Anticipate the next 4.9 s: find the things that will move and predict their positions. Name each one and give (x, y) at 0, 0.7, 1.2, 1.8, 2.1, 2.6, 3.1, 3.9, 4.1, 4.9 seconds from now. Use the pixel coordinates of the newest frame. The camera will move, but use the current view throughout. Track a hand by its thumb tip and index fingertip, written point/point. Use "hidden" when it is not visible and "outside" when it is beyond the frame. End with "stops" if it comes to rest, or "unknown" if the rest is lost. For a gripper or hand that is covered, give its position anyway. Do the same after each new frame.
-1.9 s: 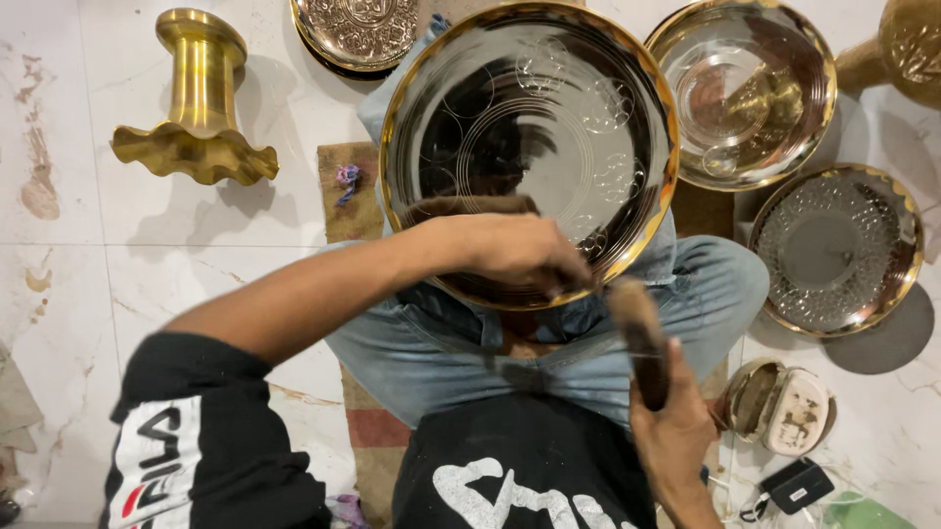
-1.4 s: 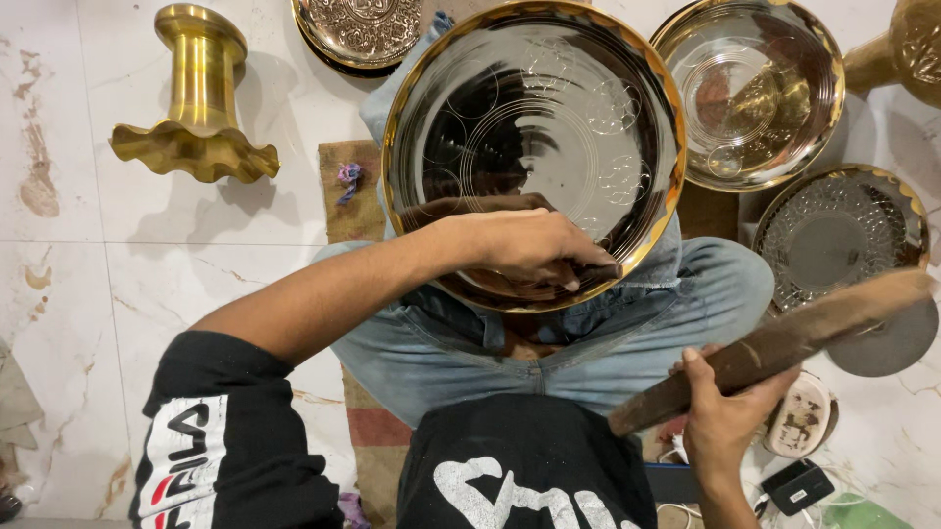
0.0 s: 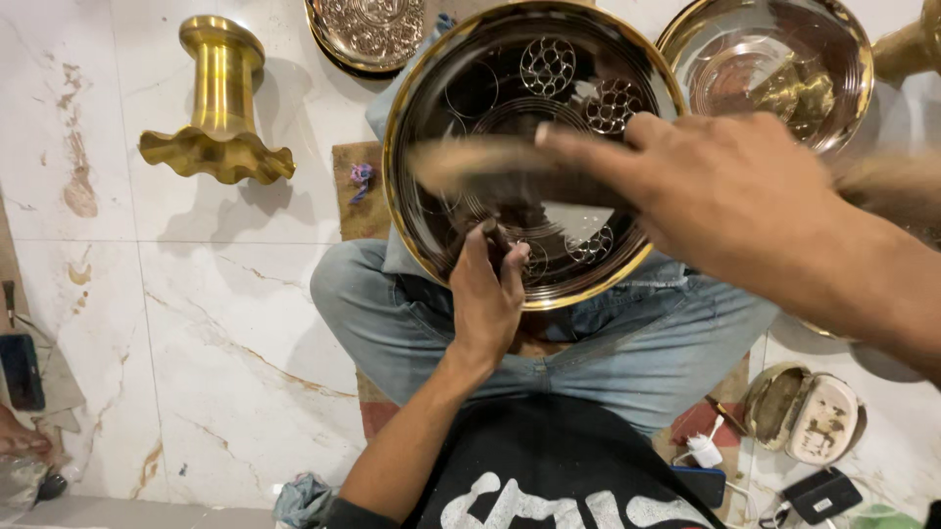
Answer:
wooden mallet stick: (684, 179) (735, 290) (720, 362) (811, 354) (763, 310) (733, 211) (715, 191) (727, 199) (740, 219) (754, 325)
small metal chisel: (497, 240) (574, 234) (601, 285) (613, 266) (603, 251) (535, 221) (502, 242) (534, 221) (560, 225) (595, 266)
left hand: (523, 241)/(497, 222) (565, 263)/(586, 224) (571, 304)/(614, 284) (582, 284)/(632, 260) (584, 276)/(622, 243) (535, 242)/(539, 205) (526, 246)/(498, 225) (540, 246)/(540, 213) (563, 253)/(570, 213) (573, 288)/(605, 260)
right hand: (649, 187)/(554, 125) (710, 313)/(713, 234) (665, 363)/(718, 346) (725, 346)/(787, 329) (692, 332)/(764, 295) (735, 240)/(690, 161) (689, 192)/(625, 142) (710, 227)/(653, 143) (699, 242)/(716, 142) (680, 338)/(729, 316)

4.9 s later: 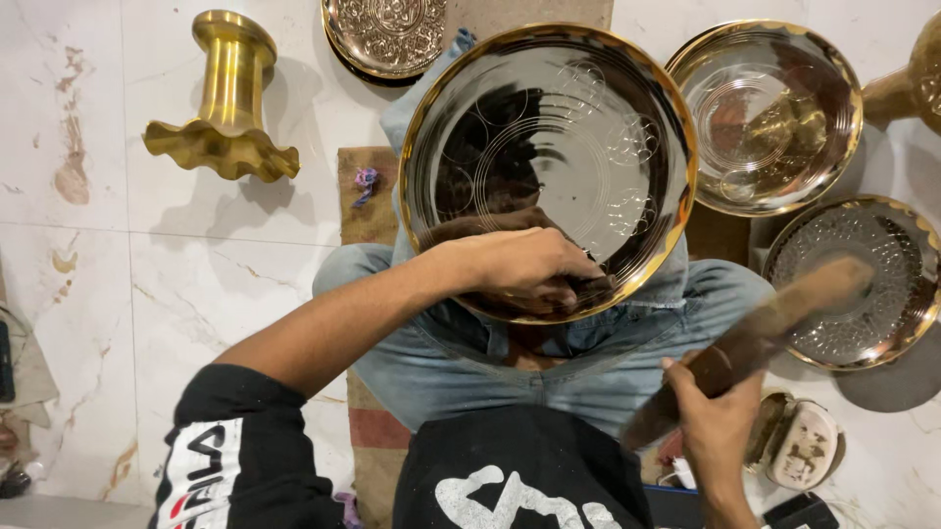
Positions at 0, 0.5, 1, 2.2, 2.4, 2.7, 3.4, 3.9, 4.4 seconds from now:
wooden mallet stick: (743, 350) (697, 336) (711, 310) (693, 190) (695, 199) (749, 247) (763, 278) (718, 317) (699, 337)
small metal chisel: (593, 284) (594, 260) (583, 241) (500, 248) (516, 234) (551, 230) (579, 250) (598, 241) (600, 256)
left hand: (570, 304)/(603, 278) (576, 284)/(613, 253) (571, 266)/(602, 227) (527, 246)/(504, 239) (536, 246)/(518, 232) (555, 249)/(556, 216) (571, 277)/(585, 249) (579, 267)/(621, 231) (574, 272)/(625, 247)
right hand: (671, 358)/(718, 339) (657, 369)/(722, 316) (690, 329)/(709, 257) (637, 203)/(541, 159) (663, 216)/(594, 165) (737, 264)/(672, 188) (691, 297)/(756, 257) (657, 354)/(703, 319) (673, 359)/(717, 318)

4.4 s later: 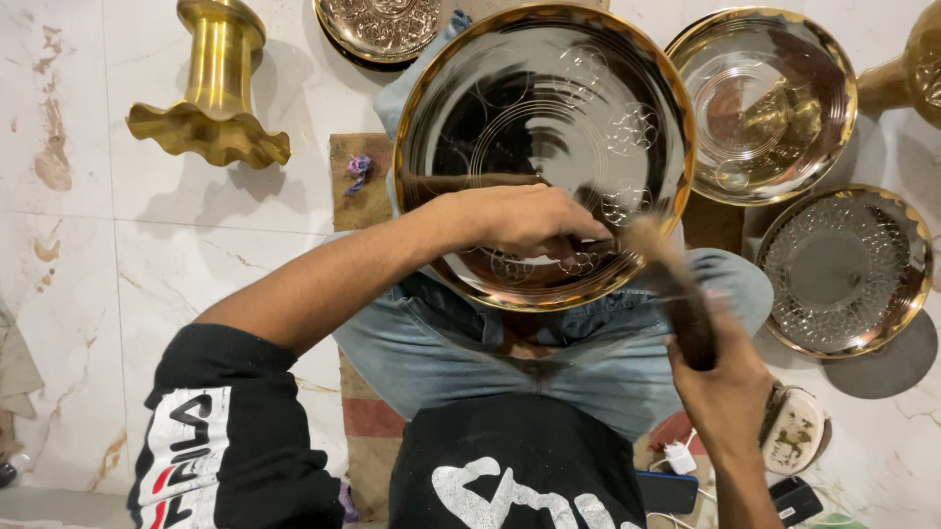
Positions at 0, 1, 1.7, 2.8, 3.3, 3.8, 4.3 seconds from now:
wooden mallet stick: (691, 326) (646, 207) (684, 189) (733, 264) (764, 286) (669, 327) (698, 339)
small metal chisel: (595, 245) (492, 241) (494, 243) (554, 218) (586, 221) (591, 252) (602, 241)
left hand: (569, 261)/(620, 236) (519, 230)/(498, 227) (517, 229)/(497, 228) (545, 239)/(553, 214) (566, 250)/(605, 209) (565, 264)/(616, 249) (565, 262)/(618, 241)
right hand: (665, 348)/(709, 307) (641, 212)/(543, 159) (662, 213)/(528, 158) (722, 286)/(686, 202) (676, 314)/(727, 293) (648, 346)/(702, 308) (643, 359)/(725, 324)

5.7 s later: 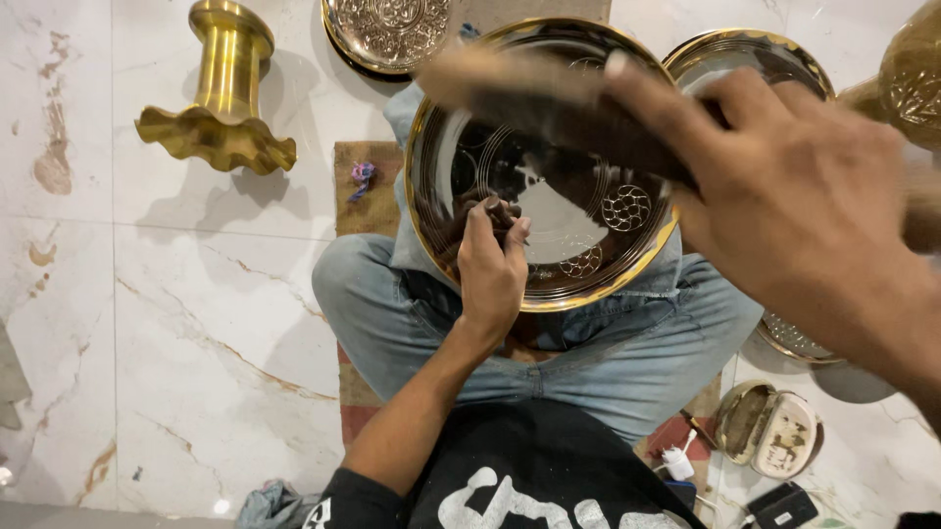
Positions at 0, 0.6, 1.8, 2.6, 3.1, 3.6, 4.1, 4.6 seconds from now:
wooden mallet stick: (698, 150) (712, 198) (741, 317) (716, 317) (703, 311) (688, 313) (699, 294) (701, 221)
small metal chisel: (498, 215) (508, 201) (396, 261) (591, 221) (594, 227) (586, 225) (570, 235) (494, 244)
left hand: (524, 222)/(502, 208) (533, 218)/(517, 200) (431, 262)/(412, 243) (567, 247)/(614, 216) (566, 251)/(614, 225) (569, 253)/(604, 204) (552, 258)/(588, 226) (517, 239)/(500, 218)
right hand: (664, 182)/(625, 68) (686, 218)/(611, 135) (659, 332)/(693, 304) (655, 342)/(763, 299) (661, 327)/(697, 299) (642, 335)/(720, 282) (677, 303)/(704, 242) (661, 223)/(557, 178)

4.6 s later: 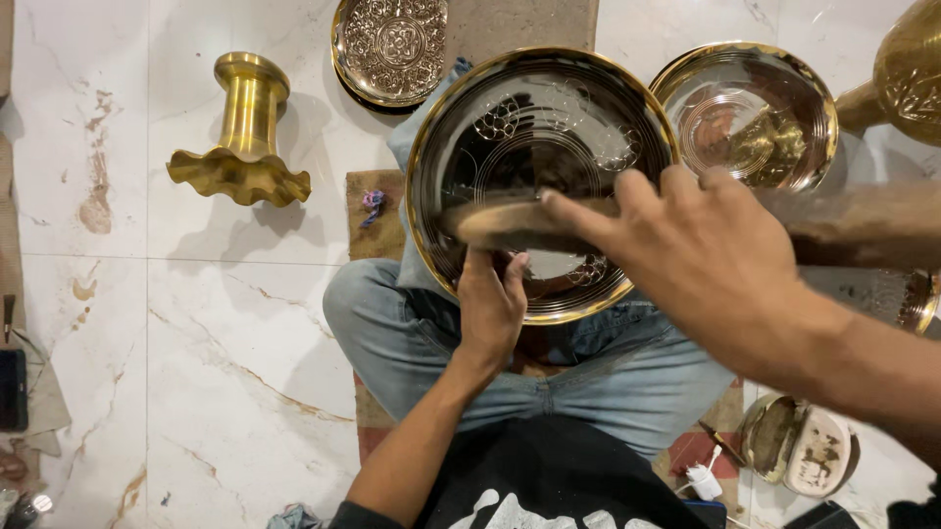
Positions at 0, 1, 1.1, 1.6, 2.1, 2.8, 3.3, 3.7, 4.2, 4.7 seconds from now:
wooden mallet stick: (698, 228) (748, 365) (718, 348) (756, 337) (725, 266) (700, 227) (629, 186) (672, 202) (715, 245) (725, 318)
small metal chisel: (500, 262) (587, 236) (592, 249) (600, 267) (564, 234) (502, 256) (488, 252) (504, 237) (561, 232) (544, 213)
left hand: (522, 256)/(504, 236) (574, 266)/(605, 222) (574, 277)/(612, 241) (567, 281)/(613, 262) (565, 260)/(584, 221) (524, 251)/(504, 251) (518, 245)/(498, 244) (523, 242)/(508, 235) (558, 251)/(568, 225) (557, 240)/(557, 200)
right hand: (658, 233)/(554, 194) (686, 365)/(768, 343) (662, 366)/(716, 335) (679, 348)/(722, 338) (700, 293)/(727, 222) (652, 225)/(545, 175) (608, 217)/(559, 120) (662, 199)/(578, 148) (695, 272)/(704, 192) (684, 344)/(742, 293)

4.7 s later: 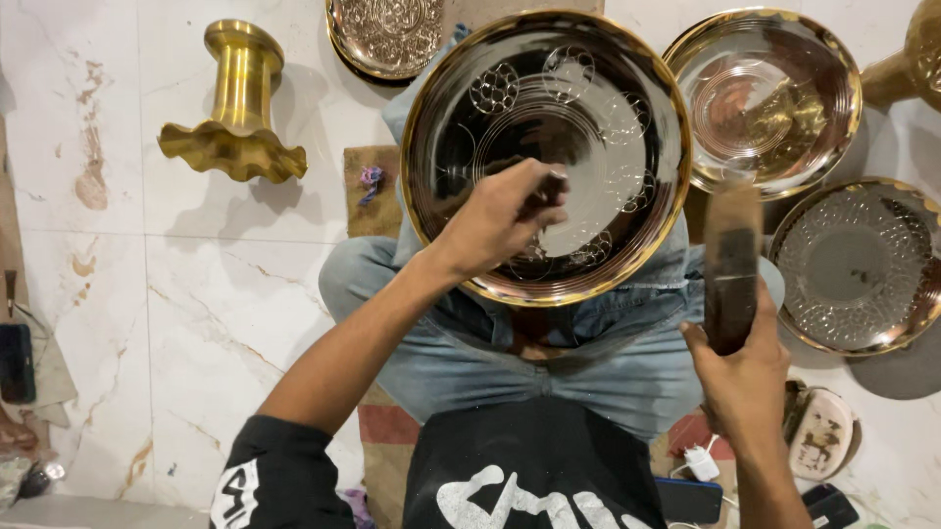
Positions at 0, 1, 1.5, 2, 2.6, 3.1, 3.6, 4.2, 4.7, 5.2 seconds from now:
wooden mallet stick: (731, 301) (739, 257) (617, 184) (670, 148) (728, 202) (740, 278) (689, 358) (684, 307) (701, 177) (649, 189)
small metal chisel: (547, 191) (561, 221) (498, 238) (502, 233) (525, 229) (594, 243) (597, 253) (593, 236) (537, 214) (493, 250)
left hand: (560, 219)/(561, 178) (555, 246)/(572, 212) (524, 243)/(502, 236) (527, 236)/(504, 221) (542, 237)/(532, 213) (580, 267)/(611, 238) (576, 267)/(621, 251) (563, 256)/(614, 237) (546, 236)/(545, 198) (516, 243)/(494, 245)
right hand: (687, 327)/(749, 275) (714, 272)/(702, 203) (628, 197)/(546, 127) (642, 171)/(599, 63) (714, 215)/(645, 164) (682, 311)/(730, 265) (659, 368)/(723, 334) (670, 325)/(732, 278) (694, 239)/(666, 157) (611, 197)/(514, 160)

